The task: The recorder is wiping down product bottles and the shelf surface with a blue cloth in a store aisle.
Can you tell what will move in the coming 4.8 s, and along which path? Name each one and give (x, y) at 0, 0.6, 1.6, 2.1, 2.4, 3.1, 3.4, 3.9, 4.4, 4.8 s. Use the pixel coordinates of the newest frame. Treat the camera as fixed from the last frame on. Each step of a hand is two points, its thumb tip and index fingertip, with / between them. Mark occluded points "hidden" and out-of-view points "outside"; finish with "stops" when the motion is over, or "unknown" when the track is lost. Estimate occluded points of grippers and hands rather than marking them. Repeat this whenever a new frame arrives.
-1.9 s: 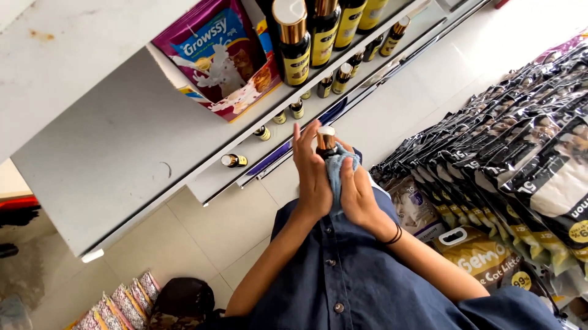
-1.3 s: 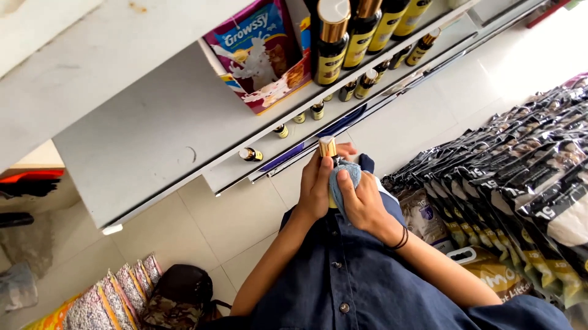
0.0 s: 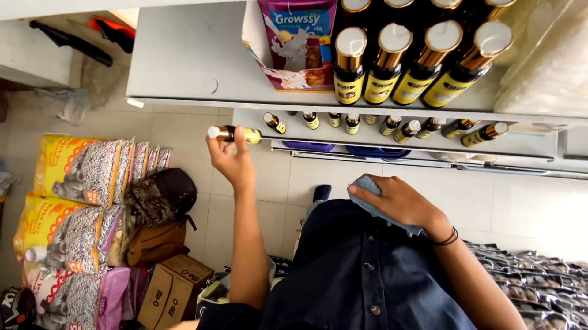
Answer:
blue cloth: (372, 197) (341, 197) outside outside outside hidden outside outside outside outside
small dark bottle with yellow label and gold cap: (235, 134) (238, 106) hidden hidden hidden (253, 118) stops
small dark bottle with yellow label and gold cap: hidden hidden outside outside outside hidden hidden hidden (22, 168) (65, 189)
left hand: (241, 129)/(225, 129) (248, 104)/(236, 98) outside outside outside unknown
right hand: (351, 187)/(361, 199) (318, 189)/(314, 177) unknown

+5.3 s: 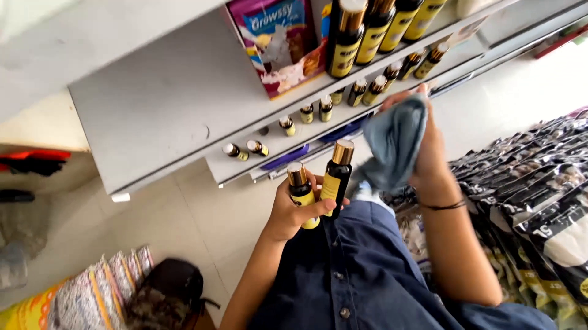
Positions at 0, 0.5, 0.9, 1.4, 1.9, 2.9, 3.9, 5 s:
blue cloth: (395, 142) (357, 161) (381, 137) (402, 109) (396, 116) (366, 138) (342, 165) (373, 144)
small dark bottle with yellow label and gold cap: (302, 195) (307, 190) (337, 171) (363, 152) (357, 154) (339, 171) (322, 175) (333, 182)
small dark bottle with yellow label and gold cap: (336, 177) (330, 163) (364, 143) (395, 132) (388, 112) (360, 140) (326, 133) (366, 142)
left hand: (336, 205)/(318, 193) (333, 182)/(317, 182) (366, 169)/(348, 165) (400, 154)/(386, 148) (387, 150)/(375, 143) (358, 166)/(348, 157) (331, 154)/(330, 154) (354, 168)/(347, 162)
right hand: (417, 99)/(381, 114) (380, 135)/(346, 147) (407, 110)/(369, 96) (391, 105)/(386, 104) (391, 119)/(396, 82) (349, 129)/(356, 132) (334, 183)/(332, 145) (357, 136)/(364, 138)

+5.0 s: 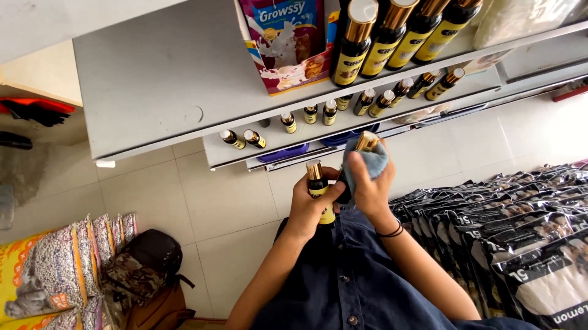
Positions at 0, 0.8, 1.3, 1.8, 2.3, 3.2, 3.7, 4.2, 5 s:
blue cloth: (366, 163) (303, 125) (330, 147) (328, 159) (333, 162) (324, 201) (321, 198) (331, 192) (293, 214)
small dark bottle with yellow label and gold cap: (320, 192) (282, 172) (284, 171) (322, 180) (319, 194) (318, 171) (315, 163) (325, 168) (209, 149)
small dark bottle with yellow label and gold cap: (358, 160) (308, 111) (303, 133) stops
left hand: (342, 184)/(337, 176) (295, 157)/(286, 162) (257, 154)/(286, 155) (321, 175)/(327, 159) (312, 177)/(329, 176) (302, 156)/(321, 148) (297, 155)/(322, 137) (315, 160)/(337, 145) (211, 141)/(204, 143)
right hand: (351, 153)/(358, 156) (297, 135)/(304, 118) (304, 125)/(316, 132) (315, 148)/(317, 155) (337, 160)/(320, 154) (355, 178)/(341, 135) (316, 174)/(321, 181) (329, 174)/(327, 181) (270, 203)/(292, 208)

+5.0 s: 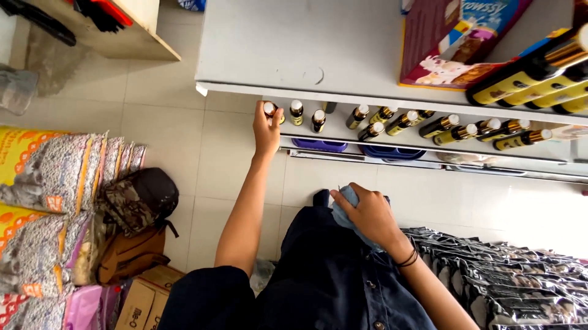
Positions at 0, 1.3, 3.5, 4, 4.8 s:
blue cloth: (349, 211) outside (559, 293) (476, 244) (469, 222)
small dark bottle with yellow label and gold cap: hidden outside hidden (360, 221) (377, 213)
small dark bottle with yellow label and gold cap: hidden hidden (491, 237) (428, 218) (440, 214)
left hand: (280, 108)/(271, 108) (510, 74)/outside unknown

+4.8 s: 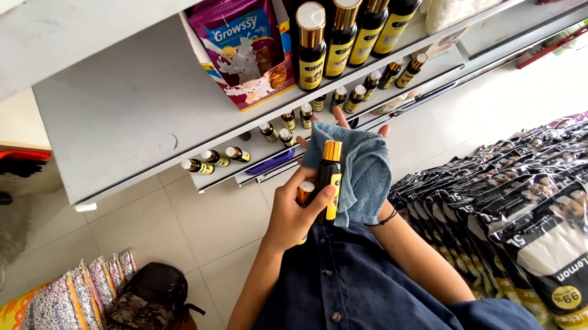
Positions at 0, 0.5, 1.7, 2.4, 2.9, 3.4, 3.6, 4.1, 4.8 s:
blue cloth: (358, 172) (346, 174) (338, 148) (334, 176) (346, 159) (348, 171) (352, 173) (368, 142) (389, 182)
small dark bottle with yellow label and gold cap: (305, 204) (301, 194) (308, 177) (307, 185) (319, 199) (322, 217) (324, 216) (328, 207) (312, 202)
small dark bottle with yellow label and gold cap: (330, 180) (322, 172) (337, 157) (333, 144) (349, 153) (338, 138) (325, 143) (356, 169) (347, 186)
left hand: (333, 191)/(328, 184) (328, 181)/(323, 176) (334, 172)/(332, 162) (323, 163)/(315, 140) (339, 176)/(341, 149) (318, 165)/(318, 140) (319, 165)/(311, 147) (347, 184)/(341, 152) (342, 193)/(349, 171)
right hand: (369, 118)/(324, 119) (356, 123)/(312, 121) (376, 126)/(341, 91) (335, 143)/(326, 129) (359, 128)/(340, 112) (312, 195)/(316, 152) (324, 186)/(327, 163) (400, 93)/(357, 84) (346, 168)/(350, 165)

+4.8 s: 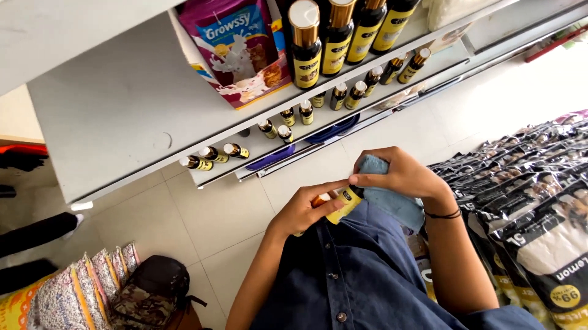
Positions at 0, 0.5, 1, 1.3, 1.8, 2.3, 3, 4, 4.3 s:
blue cloth: (390, 194) (379, 151) (365, 120) (357, 130) (353, 189) (338, 183) (353, 171) (321, 152) (317, 178)
small dark bottle with yellow label and gold cap: (312, 209) (305, 193) (320, 189) (312, 185) (347, 161) (349, 176) (339, 185) (333, 168) (302, 148)
small dark bottle with yellow label and gold cap: (347, 200) (335, 145) (328, 113) stops
left hand: (343, 203)/(350, 180) (311, 165)/(301, 150) (312, 170)/(304, 163) (305, 164)/(300, 151) (341, 157)/(344, 137) (337, 185)/(321, 148) (344, 195)/(323, 151) (332, 193)/(336, 168) (303, 182)/(311, 155)
right hand: (347, 178)/(351, 175) (341, 134)/(354, 127) (325, 127)/(325, 111) (327, 111)/(343, 105) (390, 145)/(352, 122) (343, 161)/(337, 150) (391, 124)/(348, 144) (342, 181)/(335, 125) (310, 245)/(307, 197)

